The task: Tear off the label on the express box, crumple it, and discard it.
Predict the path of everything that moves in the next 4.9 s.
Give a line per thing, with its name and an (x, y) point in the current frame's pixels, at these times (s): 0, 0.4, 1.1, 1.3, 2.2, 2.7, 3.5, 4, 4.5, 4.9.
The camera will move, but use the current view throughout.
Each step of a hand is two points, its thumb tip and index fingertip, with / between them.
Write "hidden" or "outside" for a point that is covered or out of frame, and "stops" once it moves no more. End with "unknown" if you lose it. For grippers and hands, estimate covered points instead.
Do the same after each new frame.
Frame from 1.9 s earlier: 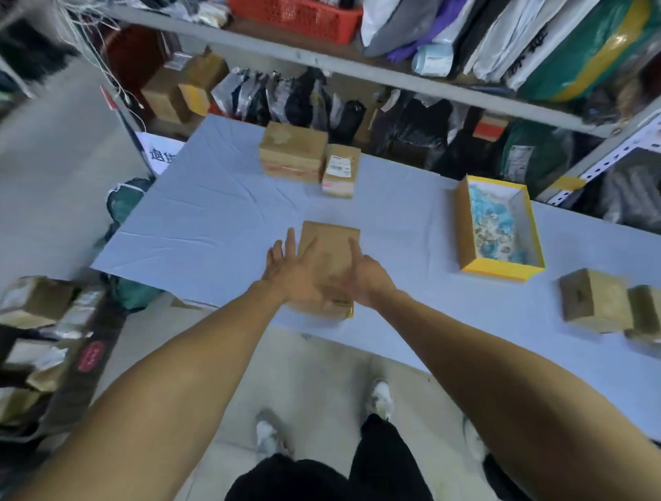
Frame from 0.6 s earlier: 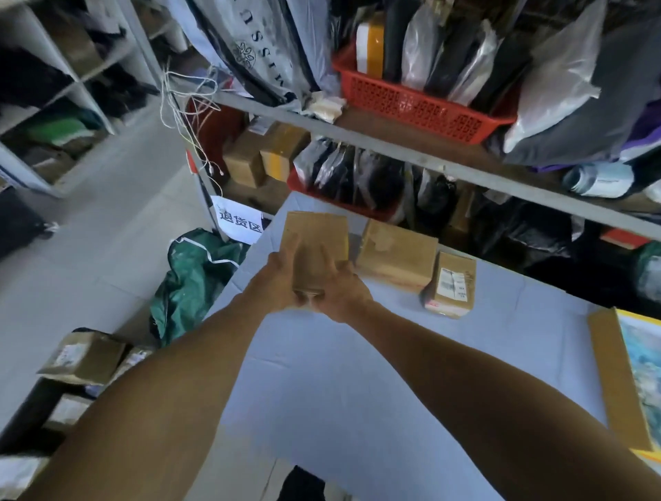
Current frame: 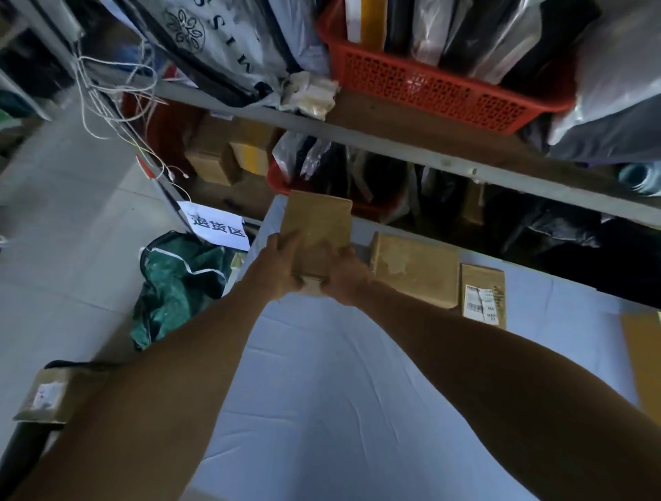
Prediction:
small brown cardboard box: (482, 296) (482, 296) (477, 296) (489, 308) outside outside stops
white shipping label: (480, 305) (480, 305) (481, 310) (492, 322) outside outside outside outside outside outside
left hand: (303, 285)/(302, 233) (361, 292)/(363, 234) (482, 334)/(480, 286) (507, 346)/(498, 306) outside outside outside stops
right hand: (322, 282)/(321, 236) (376, 284)/(376, 243) (484, 340)/(492, 292) (502, 347)/(501, 312) outside outside outside outside outside outside

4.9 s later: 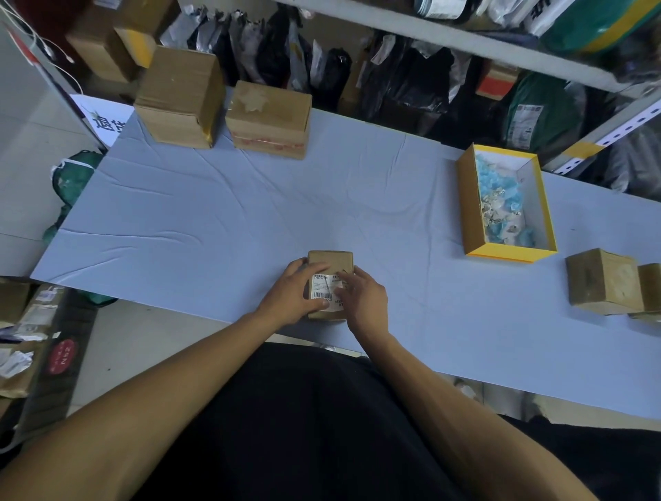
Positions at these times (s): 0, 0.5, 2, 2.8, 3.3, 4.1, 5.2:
right hand: (340, 288)/(335, 275) (341, 290)/(339, 276) (342, 289)/(340, 276) (342, 284)/(340, 283) (340, 286)/(336, 278) (340, 281)/(341, 275) (350, 281)/(350, 272)

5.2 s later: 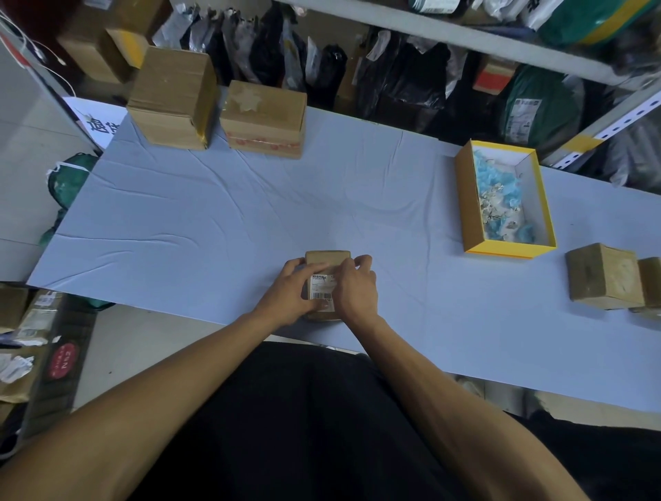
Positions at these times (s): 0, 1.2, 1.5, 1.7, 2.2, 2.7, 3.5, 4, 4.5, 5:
left hand: (325, 302)/(326, 263) (325, 302)/(325, 263) (325, 304)/(325, 263) (325, 303)/(326, 262) (326, 303)/(326, 262) (323, 327)/(321, 255) stops
right hand: (349, 281)/(348, 272) (338, 280)/(339, 279) (346, 272)/(342, 274) (340, 279)/(338, 275) (333, 280)/(337, 281) (332, 281)/(331, 279) (333, 280)/(332, 282) (336, 282)/(337, 288) stops

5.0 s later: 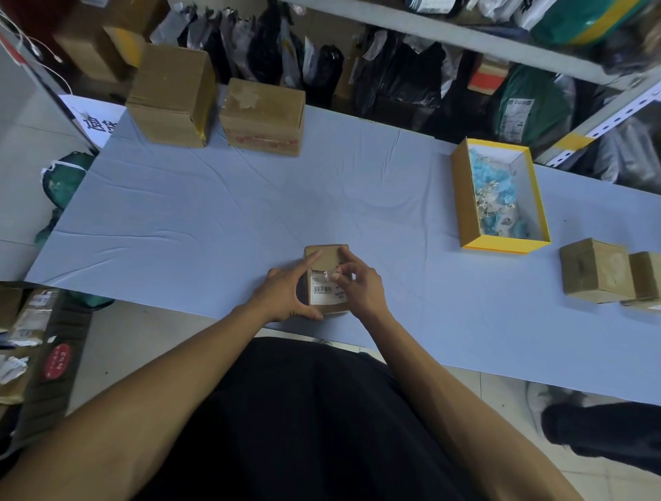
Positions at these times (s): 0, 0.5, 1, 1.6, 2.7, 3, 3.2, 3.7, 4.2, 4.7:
white shipping label: (327, 287) (327, 287) (327, 287) (327, 287) (327, 287) (328, 288) (328, 288) (330, 283) (333, 276) (358, 203)
left hand: (325, 318)/(317, 249) (324, 318)/(317, 250) (325, 319)/(317, 250) (327, 320)/(320, 248) (326, 320)/(319, 249) (326, 320)/(319, 250) (326, 321)/(319, 250) (326, 320)/(319, 250) (327, 306)/(320, 244) (323, 311)/(311, 236)
right hand: (334, 276)/(335, 281) (334, 275)/(336, 281) (332, 273)/(334, 281) (334, 273)/(336, 282) (334, 275)/(335, 283) (334, 275)/(338, 284) (335, 276)/(339, 285) (338, 273)/(341, 281) (340, 264)/(337, 269) (333, 270)/(352, 216)

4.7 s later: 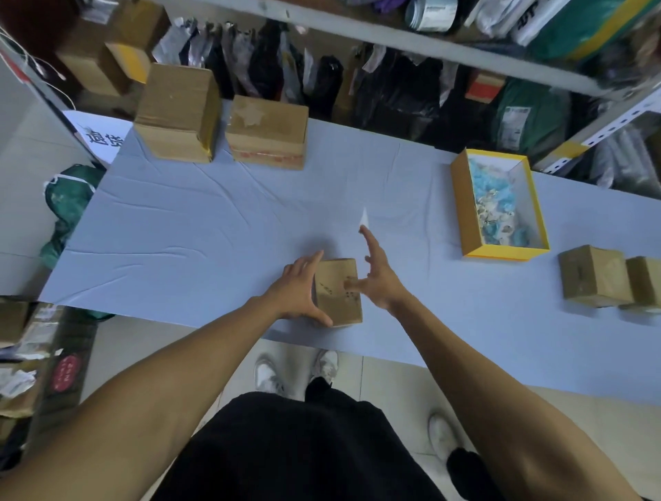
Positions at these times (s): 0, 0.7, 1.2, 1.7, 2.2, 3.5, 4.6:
small brown cardboard box: (338, 292) (338, 273) stops
white shipping label: (364, 219) (362, 201) (370, 204) (358, 214) (364, 205) (428, 266) (493, 281)
left hand: (332, 324)/(318, 250) (338, 272)/(326, 229) (343, 243)/(336, 233) (343, 230)/(332, 234) (360, 205)/(361, 191) (431, 261)/(431, 264) (498, 277)/(489, 281)
right hand: (341, 284)/(358, 231) (339, 264)/(360, 211) (345, 246)/(368, 212) (347, 252)/(357, 223) (369, 197)/(369, 197) (431, 263)/(450, 246) (501, 281)/(514, 282)

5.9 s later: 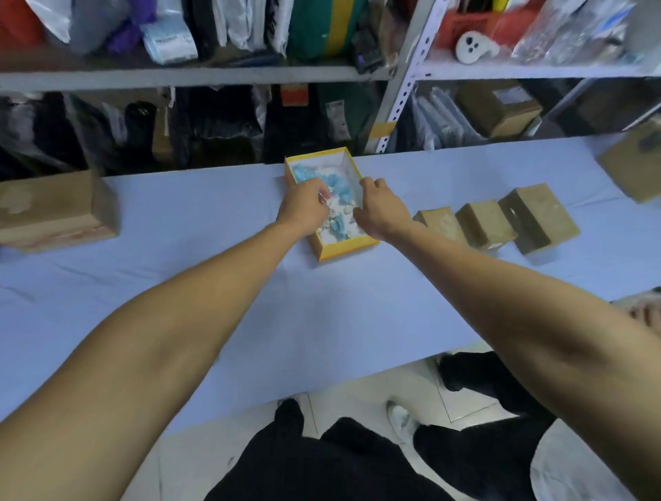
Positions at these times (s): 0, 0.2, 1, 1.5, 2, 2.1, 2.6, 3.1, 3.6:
small brown cardboard box: (190, 324) (190, 324) (190, 324) (190, 324) (198, 321) (197, 321) (157, 287) (167, 203) (174, 197)
left hand: (321, 207)/(328, 199) (339, 181)/(334, 180) (328, 176)/(335, 179) (275, 239)/(252, 215) (173, 389)/(146, 322) (168, 398)/(149, 330) (109, 343)/(93, 297) (125, 222)/(121, 187) (129, 217)/(134, 187)
right hand: (362, 206)/(366, 189) (356, 185)/(361, 172) (351, 179)/(350, 171) (310, 215)/(306, 206) (206, 353)/(185, 299) (194, 377)/(174, 316) (140, 331)/(129, 274) (154, 223)/(150, 183) (162, 215)/(161, 183)

